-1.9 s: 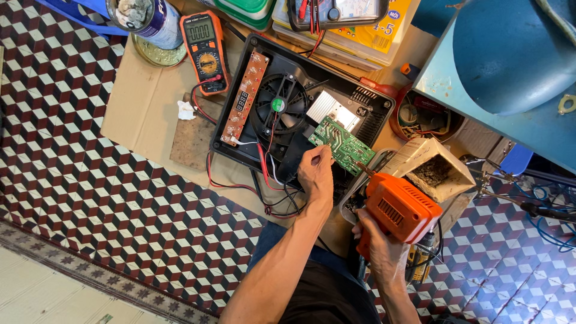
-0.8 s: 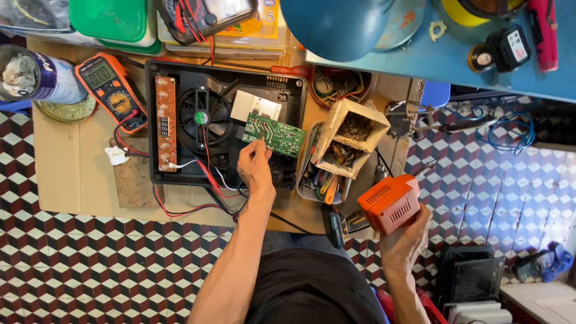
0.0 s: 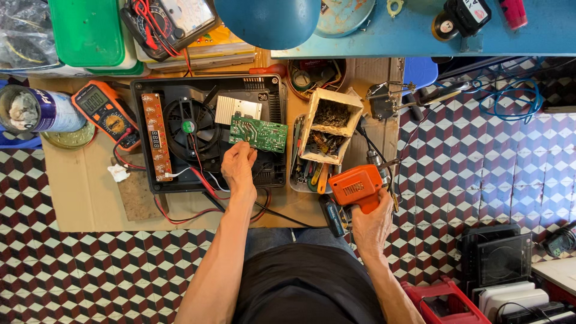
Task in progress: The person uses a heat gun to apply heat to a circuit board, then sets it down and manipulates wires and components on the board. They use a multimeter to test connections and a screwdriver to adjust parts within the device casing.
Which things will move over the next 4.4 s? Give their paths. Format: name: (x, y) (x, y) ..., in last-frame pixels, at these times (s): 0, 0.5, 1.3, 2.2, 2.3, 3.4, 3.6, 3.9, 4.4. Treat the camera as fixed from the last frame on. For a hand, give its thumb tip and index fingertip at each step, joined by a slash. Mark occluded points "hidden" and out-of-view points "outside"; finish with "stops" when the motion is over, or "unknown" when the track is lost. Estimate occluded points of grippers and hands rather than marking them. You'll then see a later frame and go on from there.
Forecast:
orange soldering gun: (357, 187) (335, 182) (325, 185) stops
left hand: (246, 144)/(244, 143) (242, 169)/(239, 165) (239, 143)/(235, 134) (243, 140)/(242, 142) (243, 141)/(243, 142) (241, 148)/(241, 135) (242, 147)/(240, 136) (241, 145)/(242, 135) (243, 149)/(241, 145)
right hand: (356, 204)/(380, 189) (330, 199)/(354, 188) (282, 191)/(292, 178) (257, 154)/(260, 151) (257, 154)/(260, 151) (255, 151)/(254, 145) (254, 149)/(255, 144) (255, 149)/(256, 143) (257, 149)/(261, 147)

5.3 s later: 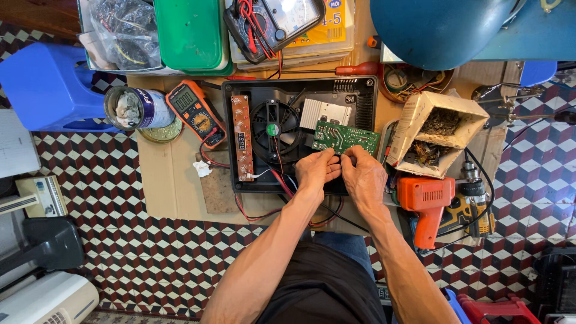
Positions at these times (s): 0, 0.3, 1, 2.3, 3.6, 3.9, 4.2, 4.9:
orange soldering gun: (428, 200) (428, 200) (428, 200) (448, 207) (387, 172) stops
right hand: (344, 155)/(348, 155) (344, 155)/(348, 155) (367, 182)/(379, 162) (431, 225)/(454, 219) (357, 183)/(365, 180) stops

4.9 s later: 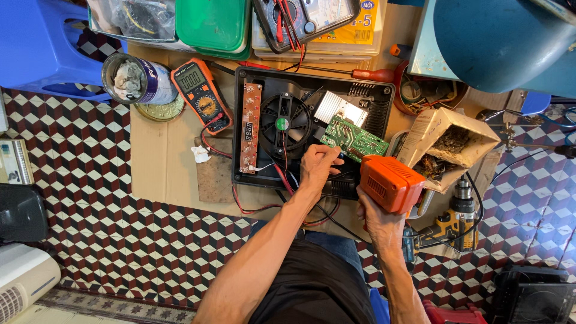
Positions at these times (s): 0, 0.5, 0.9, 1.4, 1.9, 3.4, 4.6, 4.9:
orange soldering gun: (391, 184) (388, 185) (390, 184) (389, 184) (390, 183) (513, 226) (512, 227) (507, 234)
right hand: (359, 191)/(366, 193) (359, 192)/(372, 184) (359, 191)/(372, 182) (359, 192)/(371, 185) (359, 191)/(372, 181) (462, 205)/(468, 203) (460, 209)/(464, 207) (454, 217)/(456, 214)

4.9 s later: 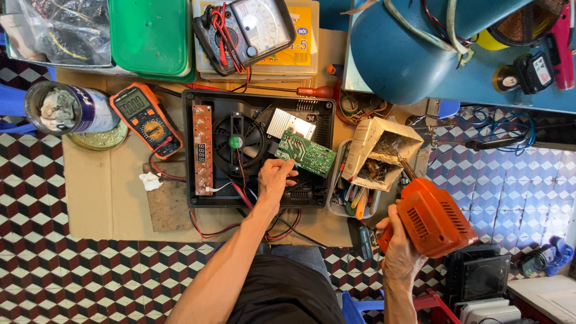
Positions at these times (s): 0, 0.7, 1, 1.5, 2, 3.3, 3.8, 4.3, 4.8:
orange soldering gun: (434, 219) (341, 186) (340, 186) stops
right hand: (393, 211)/(395, 208) (315, 197)/(321, 197) (314, 196)/(321, 195) stops

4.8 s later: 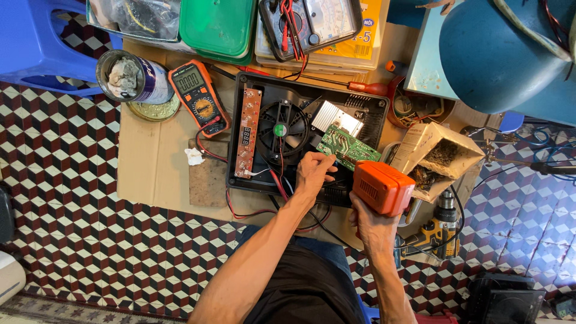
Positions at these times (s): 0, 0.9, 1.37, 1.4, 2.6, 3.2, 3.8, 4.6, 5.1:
orange soldering gun: (382, 188) (380, 187) (381, 188) (380, 188) (397, 205) (395, 207) (393, 208) (415, 263) (427, 237)
right hand: (352, 195)/(359, 195) (352, 194)/(359, 192) (352, 194)/(360, 191) (353, 194)/(360, 191) (364, 211)/(375, 201) (362, 212)/(375, 202) (361, 214)/(372, 204) (394, 262)/(434, 259) (417, 248)/(447, 254)

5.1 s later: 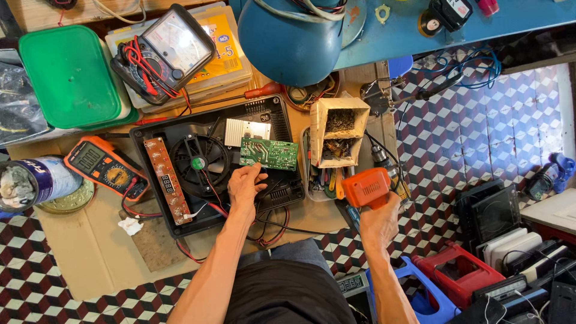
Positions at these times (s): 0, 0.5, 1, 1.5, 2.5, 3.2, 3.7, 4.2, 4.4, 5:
orange soldering gun: (367, 188) (350, 179) stops
left hand: (258, 165)/(255, 168) (256, 159)/(254, 163) (256, 158)/(255, 161) (258, 157)/(256, 160) (260, 152)/(258, 157) (262, 154)/(256, 158) (259, 149)/(257, 157) (259, 147)/(253, 156) stops
right hand: (364, 202)/(388, 195) (354, 194)/(369, 185) (263, 158)/(267, 151) (263, 161)/(264, 155) (263, 175)/(258, 168) (295, 191)/(298, 182) (297, 200)/(299, 193) stops

